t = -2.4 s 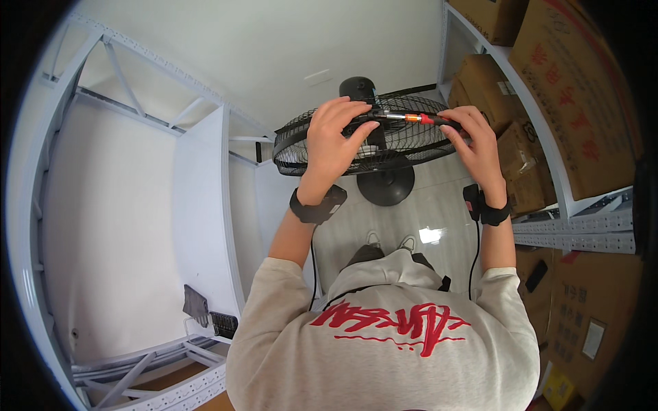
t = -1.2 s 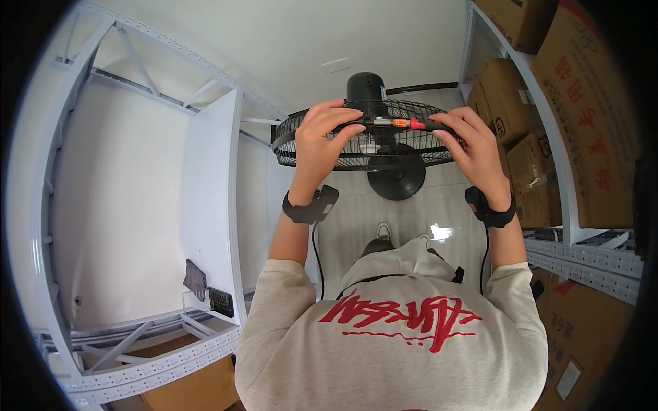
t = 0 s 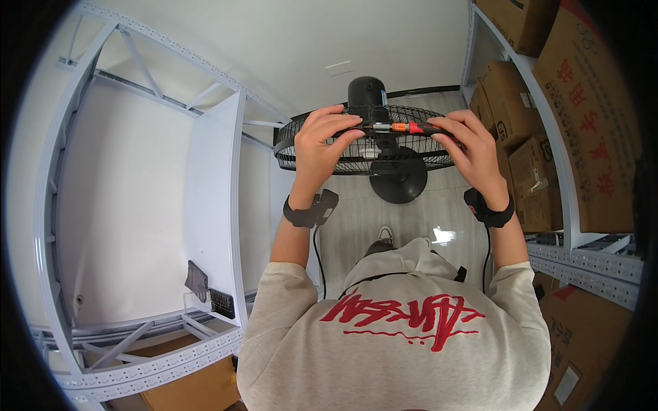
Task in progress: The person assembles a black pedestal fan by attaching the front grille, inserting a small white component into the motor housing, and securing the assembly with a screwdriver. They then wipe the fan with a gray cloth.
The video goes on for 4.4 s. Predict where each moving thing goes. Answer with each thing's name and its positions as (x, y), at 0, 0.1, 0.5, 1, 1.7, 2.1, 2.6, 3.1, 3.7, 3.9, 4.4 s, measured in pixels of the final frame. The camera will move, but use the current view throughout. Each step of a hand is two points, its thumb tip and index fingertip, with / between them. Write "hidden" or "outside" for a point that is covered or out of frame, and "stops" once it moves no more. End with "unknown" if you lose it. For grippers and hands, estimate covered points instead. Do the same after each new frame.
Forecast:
right hand: (437, 137)/(435, 121) (437, 137)/(435, 121) (438, 133)/(435, 117) (441, 136)/(441, 125) (435, 124)/(439, 119) (435, 127)/(443, 123) (438, 128)/(442, 118) (440, 135)/(445, 123) (445, 120)/(446, 129) (451, 128)/(454, 128) (449, 114)/(451, 122)

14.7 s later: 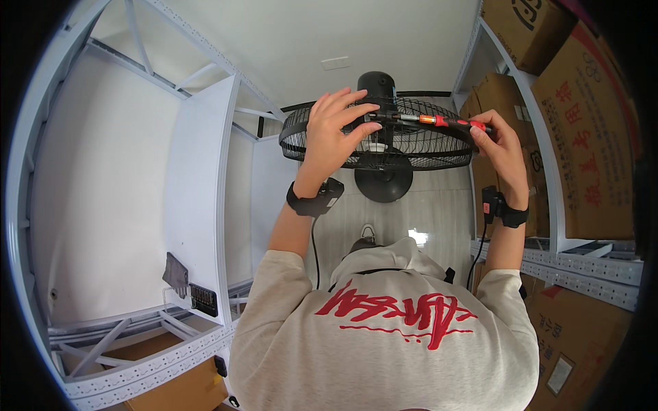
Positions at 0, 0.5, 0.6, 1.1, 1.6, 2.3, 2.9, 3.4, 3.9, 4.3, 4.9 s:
red and black screwdriver: (439, 121) (441, 122) (439, 122) (440, 122) (439, 119) (444, 109) (457, 114) (458, 113) (466, 115) (480, 124) (500, 129)
left hand: (377, 127)/(373, 107) (377, 126)/(373, 107) (376, 126)/(372, 106) (376, 127)/(371, 108) (377, 127)/(372, 106) (390, 125)/(377, 103) (400, 124)/(384, 105) (399, 122)/(384, 104) (400, 126)/(385, 104) (403, 131)/(384, 108) (398, 140)/(380, 113)
right hand: (473, 122)/(473, 129) (472, 125)/(473, 133) (471, 126)/(472, 134) (474, 128)/(474, 133) (473, 122)/(474, 130) (475, 107)/(475, 120) (485, 115)/(481, 119) (488, 119)/(482, 116) (491, 115)/(487, 108) (502, 124)/(497, 115) (548, 118)/(532, 108)

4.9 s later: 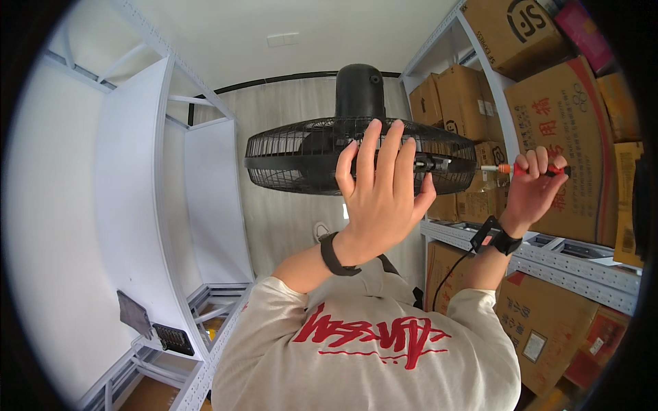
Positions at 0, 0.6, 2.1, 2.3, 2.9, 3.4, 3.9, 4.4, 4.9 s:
red and black screwdriver: (516, 170) (462, 192) (473, 158) (463, 151) (456, 155) (451, 148) (452, 144) (471, 119) (492, 129)
left hand: (418, 174)/(408, 144) (415, 176)/(405, 145) (424, 168)/(425, 141) (427, 164)/(423, 143) (423, 159)/(417, 143) (423, 161)/(416, 141) (423, 161)/(416, 139) (234, 141)/(237, 118) (245, 162)/(240, 138)
right hand: (564, 176)/(553, 161) (438, 180)/(441, 154) (513, 159)/(497, 159) (500, 152)/(486, 150) (484, 168)/(479, 159) (480, 157)/(481, 144) (483, 154)/(479, 155) (483, 143)/(470, 130) (496, 168)/(492, 147)

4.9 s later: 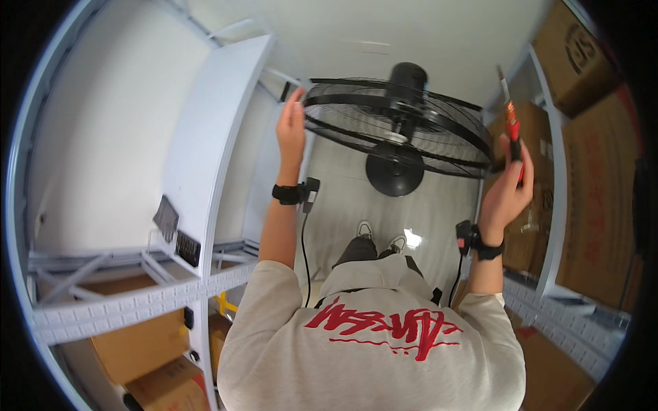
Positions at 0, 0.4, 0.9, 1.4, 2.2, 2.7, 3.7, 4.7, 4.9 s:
red and black screwdriver: (512, 123) (259, 145) (209, 150) (210, 140) (207, 129) stops
gray cloth: (166, 218) (166, 218) (166, 218) (162, 215) (149, 188) (184, 123) (360, 118) (491, 165) (489, 169)
left hand: (297, 103)/(301, 90) (249, 135)/(265, 124) (214, 146)/(219, 147) (182, 196)/(174, 201) (151, 193)/(149, 195) (192, 135)/(203, 119) (356, 128)/(355, 67) (352, 133)/(352, 71) (349, 133)/(349, 71)
right hand: (509, 159)/(510, 140) (283, 159)/(284, 145) (222, 157)/(226, 151) (224, 145)/(225, 138) (188, 156)/(183, 148) (199, 119)/(204, 109) (368, 143)/(365, 122) (508, 158)/(502, 151) (505, 162)/(494, 155)

